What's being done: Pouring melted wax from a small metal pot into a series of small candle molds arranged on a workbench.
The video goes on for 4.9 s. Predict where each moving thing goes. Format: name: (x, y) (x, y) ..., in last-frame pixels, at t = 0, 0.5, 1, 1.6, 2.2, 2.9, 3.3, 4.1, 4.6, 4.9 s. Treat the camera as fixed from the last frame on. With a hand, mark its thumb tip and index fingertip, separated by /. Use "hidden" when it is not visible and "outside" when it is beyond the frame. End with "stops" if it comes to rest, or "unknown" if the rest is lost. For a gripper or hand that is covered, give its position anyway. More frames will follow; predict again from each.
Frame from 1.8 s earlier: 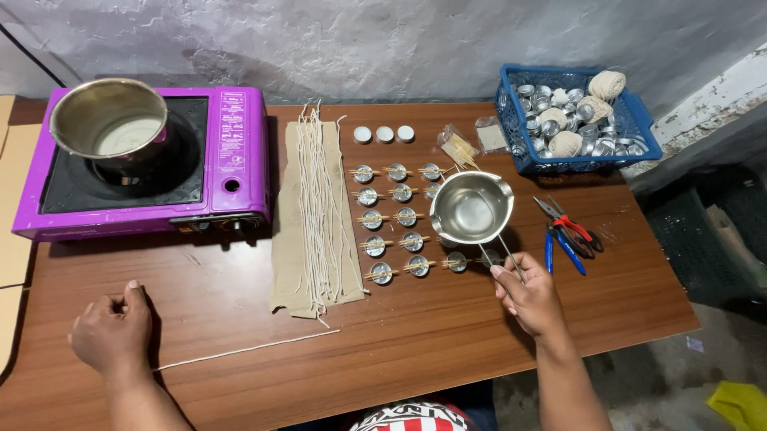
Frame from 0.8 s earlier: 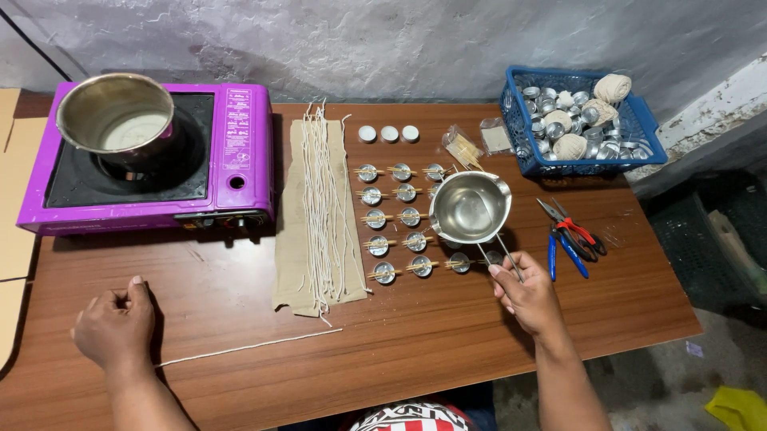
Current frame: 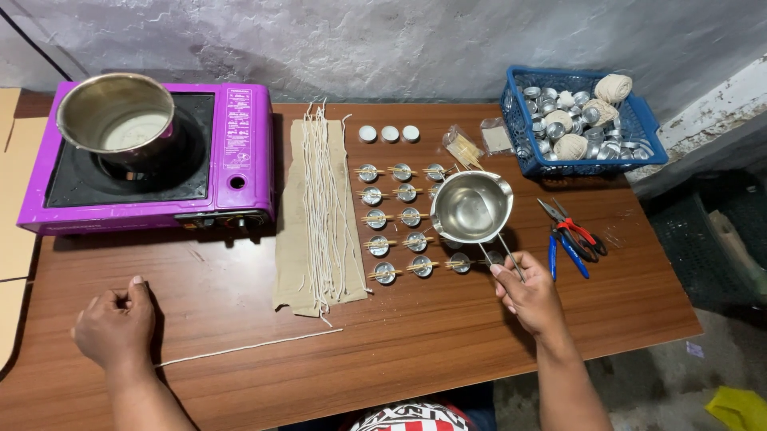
small steel pouring pot with wire handle: (471, 208) (472, 208) (471, 208) (466, 207) (437, 211) (427, 213) stops
right hand: (494, 267)/(506, 271) (495, 268)/(508, 272) (494, 267)/(507, 270) (491, 265)/(503, 269) (467, 270)/(480, 271) (458, 271)/(470, 273) stops

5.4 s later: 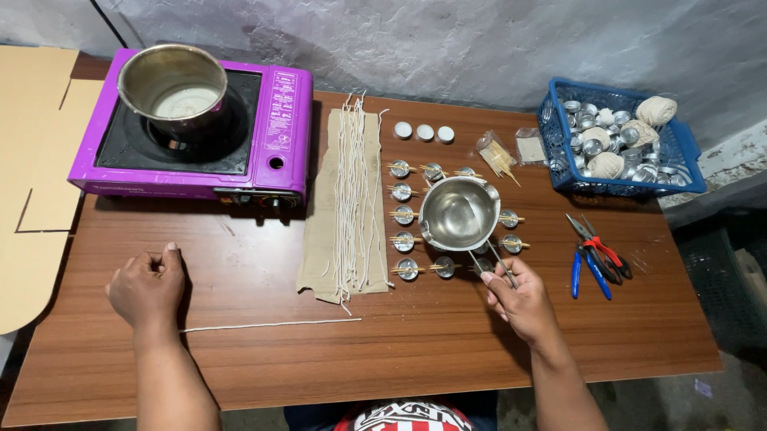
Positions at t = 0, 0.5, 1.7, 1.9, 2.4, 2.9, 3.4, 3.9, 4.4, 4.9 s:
small steel pouring pot with wire handle: (459, 214) (458, 214) (457, 214) (457, 214) (456, 214) (459, 228) (460, 236) stops
right hand: (485, 275)/(497, 279) (484, 275)/(497, 279) (483, 275)/(496, 278) (483, 274)/(496, 278) (484, 275)/(496, 278) (489, 291)/(501, 293) (489, 300)/(501, 303) stops

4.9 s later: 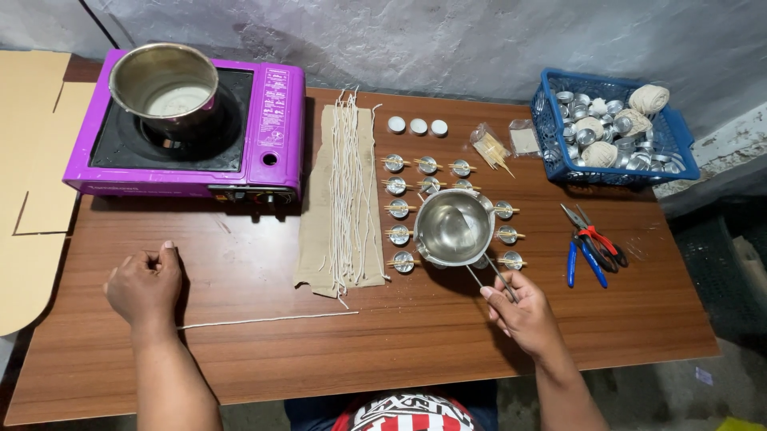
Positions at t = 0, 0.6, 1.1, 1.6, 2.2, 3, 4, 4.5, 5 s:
small steel pouring pot with wire handle: (454, 227) (454, 225) (453, 226) (453, 226) (463, 229) (498, 233) stops
right hand: (484, 290)/(496, 294) (484, 289)/(496, 293) (484, 289)/(496, 292) (483, 288)/(495, 292) (495, 291)/(507, 294) (520, 296)/(531, 302) stops

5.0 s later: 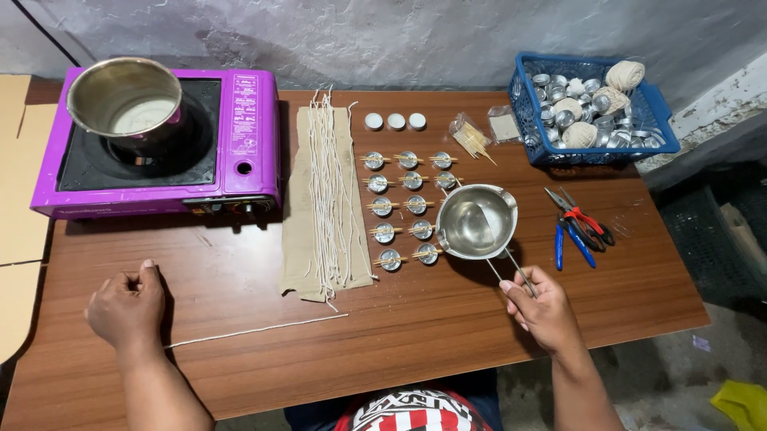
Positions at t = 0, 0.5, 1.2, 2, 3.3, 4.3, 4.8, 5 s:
small steel pouring pot with wire handle: (477, 221) (476, 222) (475, 221) (480, 222) (518, 228) stops
right hand: (505, 283)/(517, 287) (504, 283)/(516, 287) (503, 283)/(515, 288) (509, 283)/(520, 287) (536, 290)/(548, 299) stops

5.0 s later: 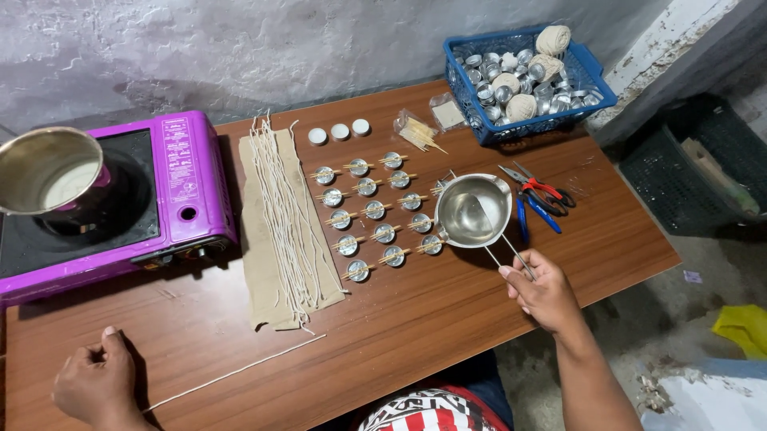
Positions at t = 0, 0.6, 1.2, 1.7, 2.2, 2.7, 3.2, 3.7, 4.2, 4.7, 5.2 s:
small steel pouring pot with wire handle: (475, 212) (474, 212) (474, 212) (472, 211) (473, 210) (475, 209) (492, 209) (507, 207) stops
right hand: (503, 269)/(516, 274) (503, 269)/(516, 274) (502, 268)/(515, 274) (503, 267)/(515, 273) (502, 268)/(515, 273) (505, 265)/(517, 272) (521, 265)/(533, 272) (530, 266)/(543, 273) stops

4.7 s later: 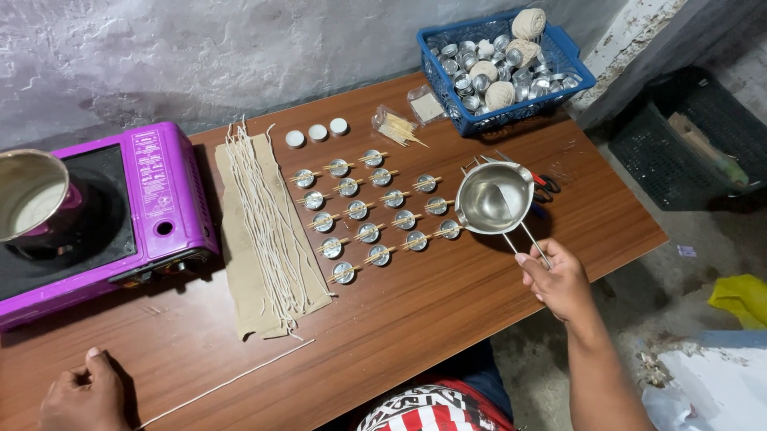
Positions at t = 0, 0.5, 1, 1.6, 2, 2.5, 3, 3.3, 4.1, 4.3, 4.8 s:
small steel pouring pot with wire handle: (494, 199) (494, 198) (494, 198) (492, 198) (493, 198) (492, 197) (492, 198) (492, 198) (494, 197) (490, 192) (394, 169)
right hand: (519, 255)/(531, 263) (519, 255)/(531, 263) (519, 255)/(531, 261) (518, 255)/(530, 261) (519, 254)/(532, 261) (518, 253)/(530, 261) (518, 254)/(531, 261) (518, 254)/(530, 261) (521, 253)/(534, 258) (522, 248)/(534, 250) (452, 203)/(441, 212)

